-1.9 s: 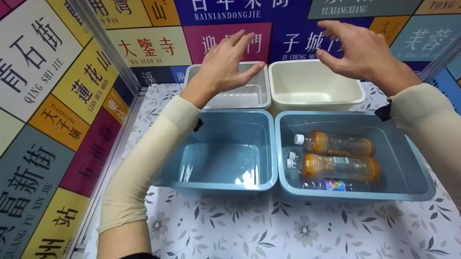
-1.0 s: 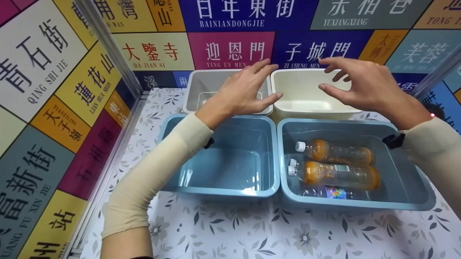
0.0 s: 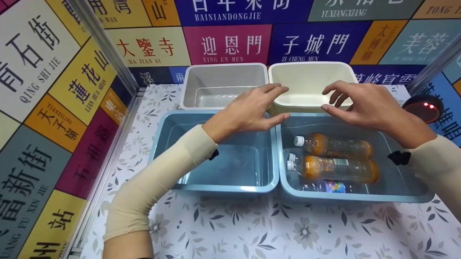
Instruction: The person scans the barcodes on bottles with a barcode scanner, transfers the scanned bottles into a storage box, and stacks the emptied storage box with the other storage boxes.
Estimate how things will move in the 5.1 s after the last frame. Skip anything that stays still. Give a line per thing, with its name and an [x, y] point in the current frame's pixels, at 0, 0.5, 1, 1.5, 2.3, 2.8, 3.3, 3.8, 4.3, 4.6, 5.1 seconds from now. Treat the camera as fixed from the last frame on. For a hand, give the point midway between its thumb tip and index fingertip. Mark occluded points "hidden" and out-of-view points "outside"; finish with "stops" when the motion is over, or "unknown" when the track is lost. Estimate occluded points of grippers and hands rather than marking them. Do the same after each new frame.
orange-labeled plastic bottle with white cap: [336, 146] [336, 146] [336, 146] [336, 146] [336, 146] [336, 146] [336, 146] [336, 146] [333, 145] [337, 139] [344, 129]
left hand: [293, 100] [291, 110] [291, 114] [287, 115] [290, 121] stops
right hand: [328, 101] [334, 113] [336, 120] [334, 122] [333, 129] [334, 137] [333, 143] [331, 144] [331, 142] [336, 137] [344, 128]

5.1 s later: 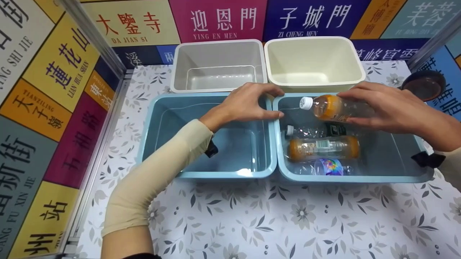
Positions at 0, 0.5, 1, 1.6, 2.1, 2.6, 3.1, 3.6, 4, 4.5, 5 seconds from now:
orange-labeled plastic bottle with white cap: [344, 109] [349, 101] [355, 95] [362, 83] [371, 79] [384, 74] [400, 69] [416, 71] [423, 74] [425, 81] [426, 83]
right hand: [344, 108] [350, 100] [358, 91] [368, 84] [379, 77] [391, 71] [409, 66] [423, 67] [428, 71] [429, 78] [433, 79]

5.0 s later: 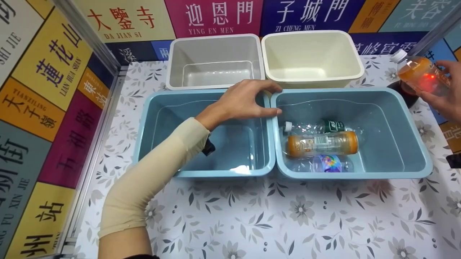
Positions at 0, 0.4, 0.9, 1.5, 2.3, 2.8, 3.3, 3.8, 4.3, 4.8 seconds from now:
orange-labeled plastic bottle with white cap: [425, 77] [425, 77] [422, 77] [421, 75] [410, 65] [398, 59] [386, 51] [374, 48] [362, 41] [351, 41]
right hand: [431, 73] [430, 73] [427, 75] [428, 73] [418, 62] [410, 55] [397, 48] [383, 45] [372, 40] [361, 38]

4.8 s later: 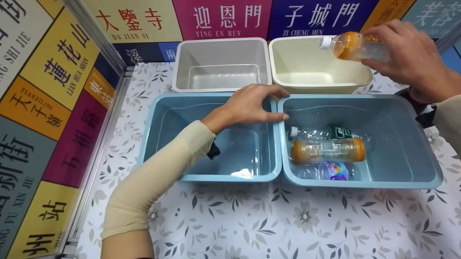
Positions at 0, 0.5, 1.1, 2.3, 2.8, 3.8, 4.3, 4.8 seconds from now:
orange-labeled plastic bottle with white cap: [360, 47] [348, 46] [340, 49] [329, 51] [323, 51] [313, 49] [309, 49] [311, 77]
right hand: [371, 45] [358, 45] [347, 47] [333, 50] [327, 50] [320, 49] [318, 49] [319, 46]

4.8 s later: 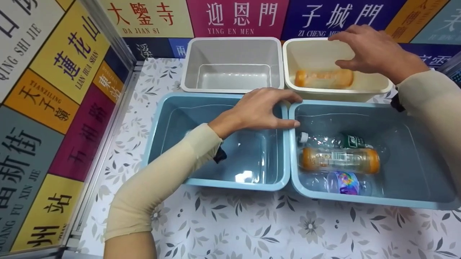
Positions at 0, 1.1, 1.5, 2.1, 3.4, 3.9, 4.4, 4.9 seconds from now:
right hand: [337, 49] [340, 50] [344, 50] [348, 59] [349, 82] [351, 91] [352, 97] [350, 108]

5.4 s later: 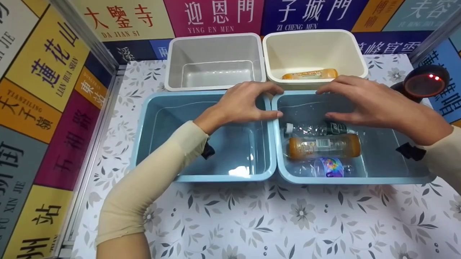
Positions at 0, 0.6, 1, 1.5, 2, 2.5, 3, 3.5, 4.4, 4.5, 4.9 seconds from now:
right hand: [326, 105] [328, 113] [326, 118] [323, 125] [321, 134] [319, 138] [314, 142] stops

